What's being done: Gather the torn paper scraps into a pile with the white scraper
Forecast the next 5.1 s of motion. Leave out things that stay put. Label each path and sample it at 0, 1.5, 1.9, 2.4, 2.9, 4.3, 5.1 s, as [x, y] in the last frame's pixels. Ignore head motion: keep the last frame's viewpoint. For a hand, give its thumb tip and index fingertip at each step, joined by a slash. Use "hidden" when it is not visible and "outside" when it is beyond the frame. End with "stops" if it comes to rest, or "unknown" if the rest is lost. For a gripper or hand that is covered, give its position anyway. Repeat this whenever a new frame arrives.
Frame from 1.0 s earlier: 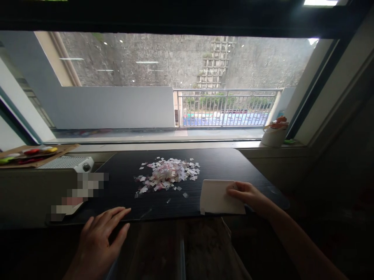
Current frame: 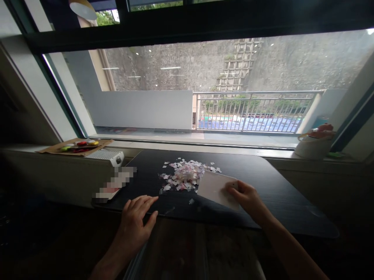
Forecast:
white scraper: [219, 190] [206, 200] [207, 204] [219, 190] [214, 198] [208, 207] [210, 202]
left hand: [153, 210]/[158, 199] [149, 220]/[154, 210] [148, 220]/[153, 210] [148, 221]/[152, 211] [147, 221]/[152, 212] stops
right hand: [224, 187]/[223, 187] [213, 193]/[212, 196] [214, 199]/[214, 201] [220, 187]/[222, 189] [221, 194]/[221, 196] [214, 201]/[213, 203] [217, 194]/[215, 195]

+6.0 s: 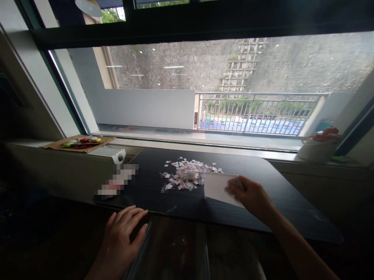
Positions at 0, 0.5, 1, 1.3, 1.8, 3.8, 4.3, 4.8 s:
white scraper: [224, 189] [213, 185] [225, 188] [222, 199] [214, 204] [253, 189] stops
right hand: [226, 187]/[228, 189] [218, 185]/[219, 188] [231, 188]/[232, 190] [229, 196]/[229, 199] [221, 200]/[221, 202] [261, 187]/[260, 186] stops

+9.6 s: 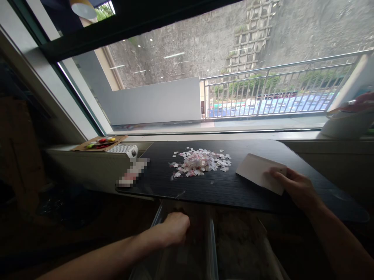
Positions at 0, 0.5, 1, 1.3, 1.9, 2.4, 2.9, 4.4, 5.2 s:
white scraper: [261, 173] [261, 174] [261, 173] [261, 174] [260, 172] [233, 179] [233, 182] [219, 190] [213, 176]
right hand: [270, 171]/[268, 170] [270, 171]/[268, 170] [269, 171]/[268, 170] [269, 171]/[268, 171] [269, 171]/[267, 171] [240, 175]/[239, 176] [240, 177]/[240, 178] [225, 186]/[225, 187] [217, 172]/[219, 173]

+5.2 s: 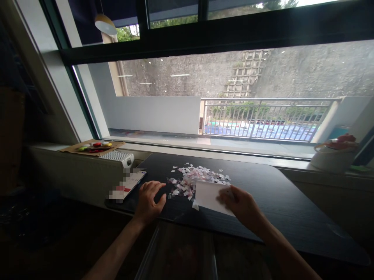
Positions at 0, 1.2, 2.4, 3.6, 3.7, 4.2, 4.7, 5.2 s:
white scraper: [214, 198] [213, 204] [236, 200] [227, 198] [229, 203] [234, 203] [237, 204] [231, 201]
right hand: [220, 194]/[221, 194] [223, 201]/[222, 203] [242, 196]/[242, 198] [233, 195]/[235, 197] [232, 198]/[235, 200] [237, 201]/[242, 202] [238, 201]/[242, 204] [237, 198]/[239, 200]

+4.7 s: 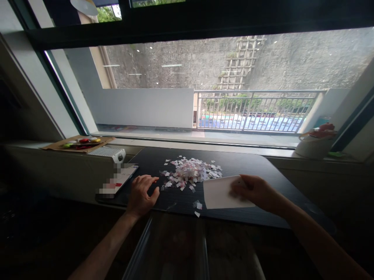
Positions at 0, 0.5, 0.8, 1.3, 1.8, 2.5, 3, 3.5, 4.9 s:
white scraper: [226, 192] [221, 189] [233, 194] [229, 195] [230, 195] [232, 189] [229, 199] [229, 197] [215, 187]
left hand: [156, 187]/[159, 181] [156, 187]/[159, 181] [156, 187]/[158, 181] [156, 187]/[158, 180] [156, 187]/[158, 180] [141, 210]/[142, 205] [138, 217]/[140, 210] [143, 219]/[143, 212] [143, 217]/[146, 211]
right hand: [228, 189]/[231, 191] [226, 186]/[228, 189] [235, 191]/[239, 194] [235, 193]/[237, 196] [234, 192]/[237, 197] [237, 187]/[238, 188] [235, 193]/[232, 193] [238, 194]/[237, 196] [220, 186]/[220, 189]

